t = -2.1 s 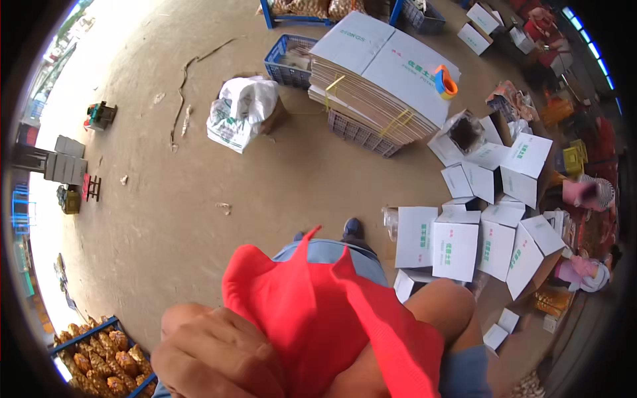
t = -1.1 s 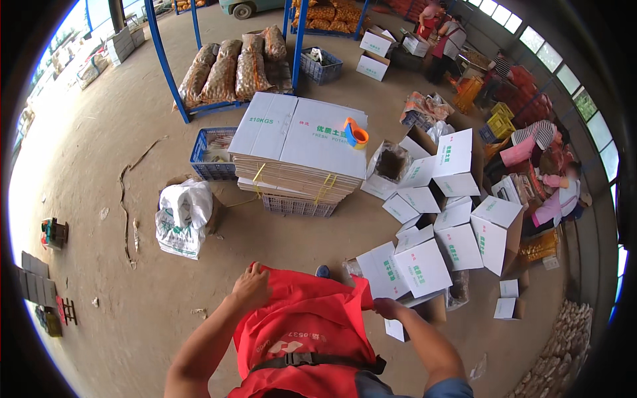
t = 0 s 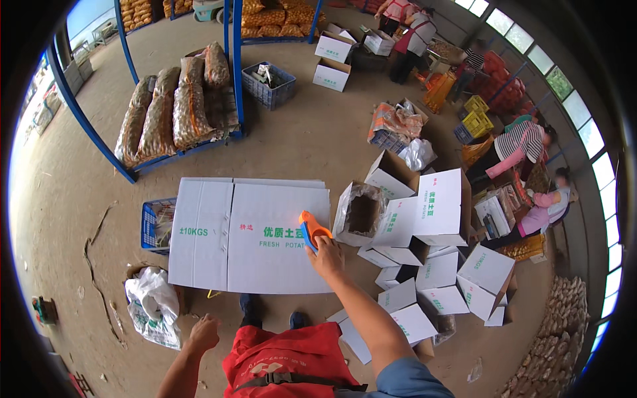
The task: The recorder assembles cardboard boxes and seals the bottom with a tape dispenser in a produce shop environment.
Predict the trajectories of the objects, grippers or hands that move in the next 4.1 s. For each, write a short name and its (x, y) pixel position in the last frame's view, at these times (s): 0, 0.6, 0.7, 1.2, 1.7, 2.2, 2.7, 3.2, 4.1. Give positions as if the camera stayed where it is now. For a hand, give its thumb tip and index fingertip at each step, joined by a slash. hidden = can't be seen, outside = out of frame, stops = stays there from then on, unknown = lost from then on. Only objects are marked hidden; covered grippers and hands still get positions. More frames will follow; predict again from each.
orange and blue tape dispenser: (315, 232) (319, 241) (325, 247) (338, 192) (291, 198) stops
white cardboard potato box: (251, 237) (249, 236) (253, 240) (234, 248) (226, 250) (229, 227) (232, 222) (224, 225) (217, 245)
left hand: (218, 331)/(220, 325) (271, 304)/(280, 283) (270, 300)/(281, 286) (245, 311)/(262, 293) (233, 294)/(250, 281) (248, 247)/(268, 224) (240, 245)/(270, 229) (202, 257)/(211, 235) (267, 339)/(277, 316)
right hand: (308, 248)/(319, 240) (313, 258)/(323, 262) (319, 261)/(328, 265) (335, 208)/(343, 211) (285, 222)/(287, 220) (275, 240)/(273, 238) (280, 217)/(279, 210) (285, 222)/(288, 210) (219, 188)/(222, 173)

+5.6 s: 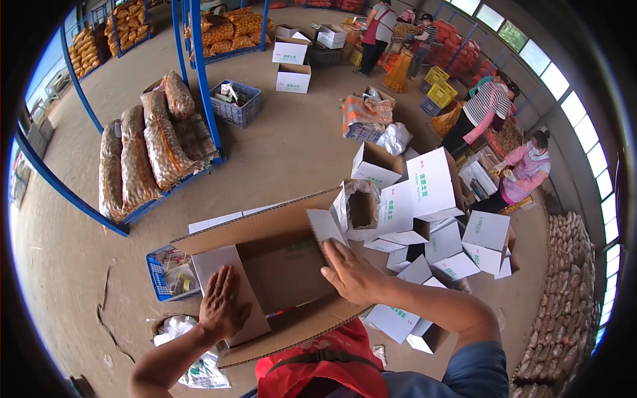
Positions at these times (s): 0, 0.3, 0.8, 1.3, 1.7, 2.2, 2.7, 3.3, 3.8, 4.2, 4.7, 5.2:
orange and blue tape dispenser: (309, 215) (309, 215) (309, 215) (309, 215) (309, 215) (309, 215) (309, 215) (309, 215) (306, 223) (342, 175) (321, 225) (279, 262)
white cardboard potato box: (277, 274) (281, 272) (286, 277) (288, 289) (290, 288) (281, 281) (283, 276) (278, 289) (277, 285) (273, 284) (275, 280) (276, 279)
left hand: (250, 309)/(237, 275) (265, 299)/(262, 264) (297, 285)/(317, 264) (295, 283)/(314, 263) (298, 339)/(296, 318) (253, 307)/(242, 270) (239, 284)/(227, 249) (280, 291)/(249, 259) (271, 293)/(247, 260) (262, 291)/(244, 259) (265, 284)/(250, 252) (267, 286)/(256, 256)
right hand: (329, 272)/(336, 240) (346, 287)/(329, 267) (341, 274)/(342, 271) (308, 257)/(302, 230) (317, 275)/(314, 255) (301, 268)/(311, 250) (331, 255)/(330, 230) (343, 230)/(335, 224) (308, 237)/(313, 233) (342, 176)/(332, 189) (333, 213)/(321, 229) (288, 264)/(293, 276)

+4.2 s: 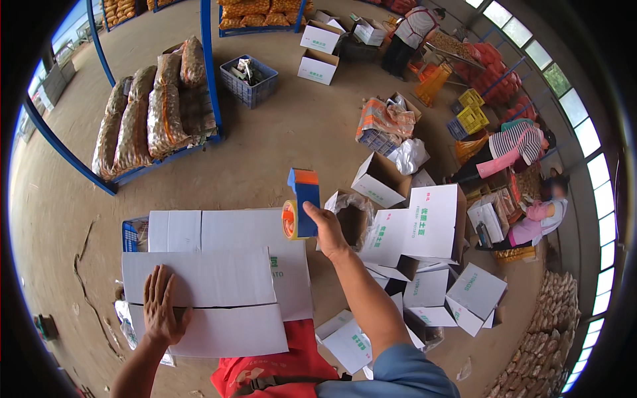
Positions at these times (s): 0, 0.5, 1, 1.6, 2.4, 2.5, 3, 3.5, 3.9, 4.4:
orange and blue tape dispenser: (302, 205) (240, 268) (201, 296) (199, 297) (201, 314) (199, 314) (199, 303) (191, 311) (196, 313) (196, 313)
left hand: (188, 310)/(171, 275) (190, 305)/(176, 271) (188, 310)/(181, 278) (168, 315)/(165, 287) (167, 316)/(177, 308) (167, 316)/(178, 312) (136, 306)/(150, 312) (118, 300)/(130, 309) (119, 292)/(129, 302) (156, 299)/(161, 300)
right hand: (306, 205)/(294, 216) (267, 258)/(245, 275) (197, 305)/(210, 311) (195, 304)/(215, 308) (195, 321)/(210, 313) (192, 325)/(206, 313) (193, 315)/(220, 311) (181, 319)/(214, 313) (189, 320)/(223, 309) (195, 320)/(223, 309)

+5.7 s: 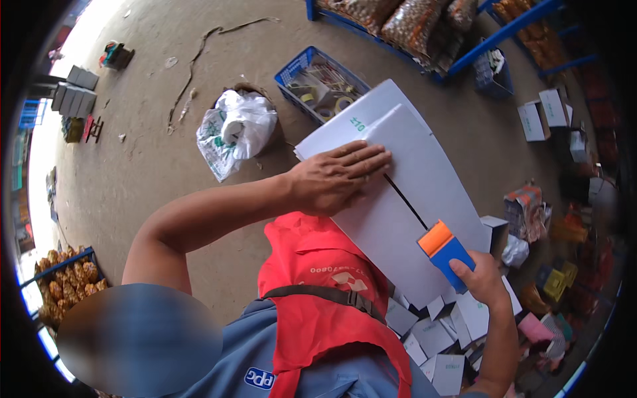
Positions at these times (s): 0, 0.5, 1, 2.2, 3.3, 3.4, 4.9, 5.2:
orange and blue tape dispenser: (447, 255) (448, 262) (463, 286) hidden (458, 211) stops
white cardboard potato box: (398, 199) (413, 215) (408, 216) (417, 215) (399, 213) (400, 210) (444, 349) (383, 365)
left hand: (361, 200)/(387, 170) (364, 200)/(392, 172) (384, 237)/(414, 207) (388, 238)/(423, 208) (360, 175)/(374, 157) (357, 156)/(367, 135) (439, 186)/(439, 181) (408, 329)/(403, 327)
right hand: (453, 263)/(453, 270) (448, 263)/(454, 279) (458, 288)/(459, 296) (447, 284)/(448, 278) (454, 245)/(458, 234) (453, 242)/(457, 232) outside/(420, 378) (339, 395)/(346, 385)

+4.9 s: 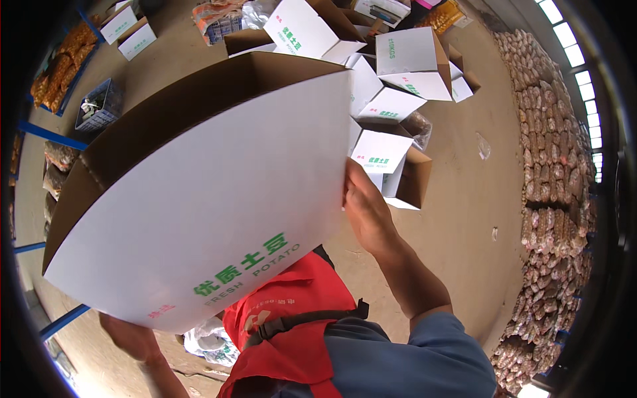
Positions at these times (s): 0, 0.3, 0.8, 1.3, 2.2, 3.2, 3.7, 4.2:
orange and blue tape dispenser: (154, 174) (154, 174) (154, 174) (154, 174) (154, 174) (166, 222) (174, 220) (160, 232)
white cardboard potato box: (209, 194) (350, 186) (401, 127) (401, 118) hidden hidden hidden hidden
white cardboard potato box: (141, 220) (141, 220) (141, 220) (141, 220) (141, 220) (141, 220) (189, 202) (189, 216)
left hand: (98, 311)/(105, 284) (251, 211)/(266, 202) (402, 176)/(405, 182) (239, 320)/(245, 319) (241, 338)/(246, 333) (213, 265)/(186, 251) (209, 241)/(198, 231) (219, 252)/(211, 245)
right hand: (355, 183)/(323, 156) (430, 209)/(417, 200) (440, 137)/(427, 146) (413, 109)/(409, 115) (191, 150)/(194, 144) (169, 212)/(171, 210) (192, 203)/(175, 199) (173, 214)/(155, 211)

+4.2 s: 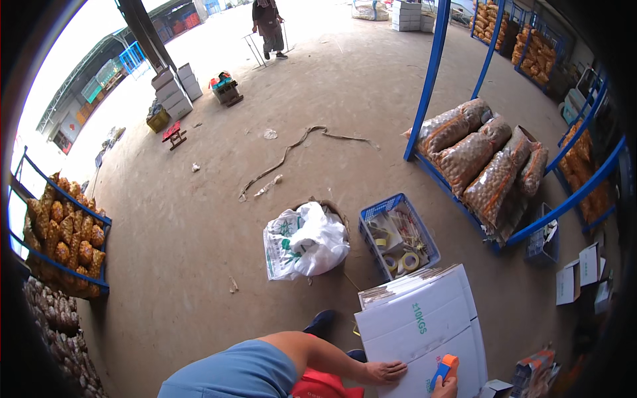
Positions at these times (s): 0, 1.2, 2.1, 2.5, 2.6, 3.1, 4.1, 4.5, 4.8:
orange and blue tape dispenser: (445, 372) (491, 350) (491, 350) (491, 350) (491, 350) (491, 350) (491, 350) (491, 350) hidden
white cardboard potato box: (423, 343) (436, 356) (433, 396) (432, 393) (434, 393) (451, 384) (442, 381) stops
left hand: (386, 382)/(396, 380) outside outside outside outside outside (413, 364)/(442, 356) (419, 369)/(450, 358) (430, 386)/(459, 384)
right hand: (443, 378)/(458, 360) outside (491, 394)/(492, 394) (495, 375)/(502, 374) (499, 368)/(504, 369) (501, 335)/(505, 339) (506, 382)/(524, 369) outside outside

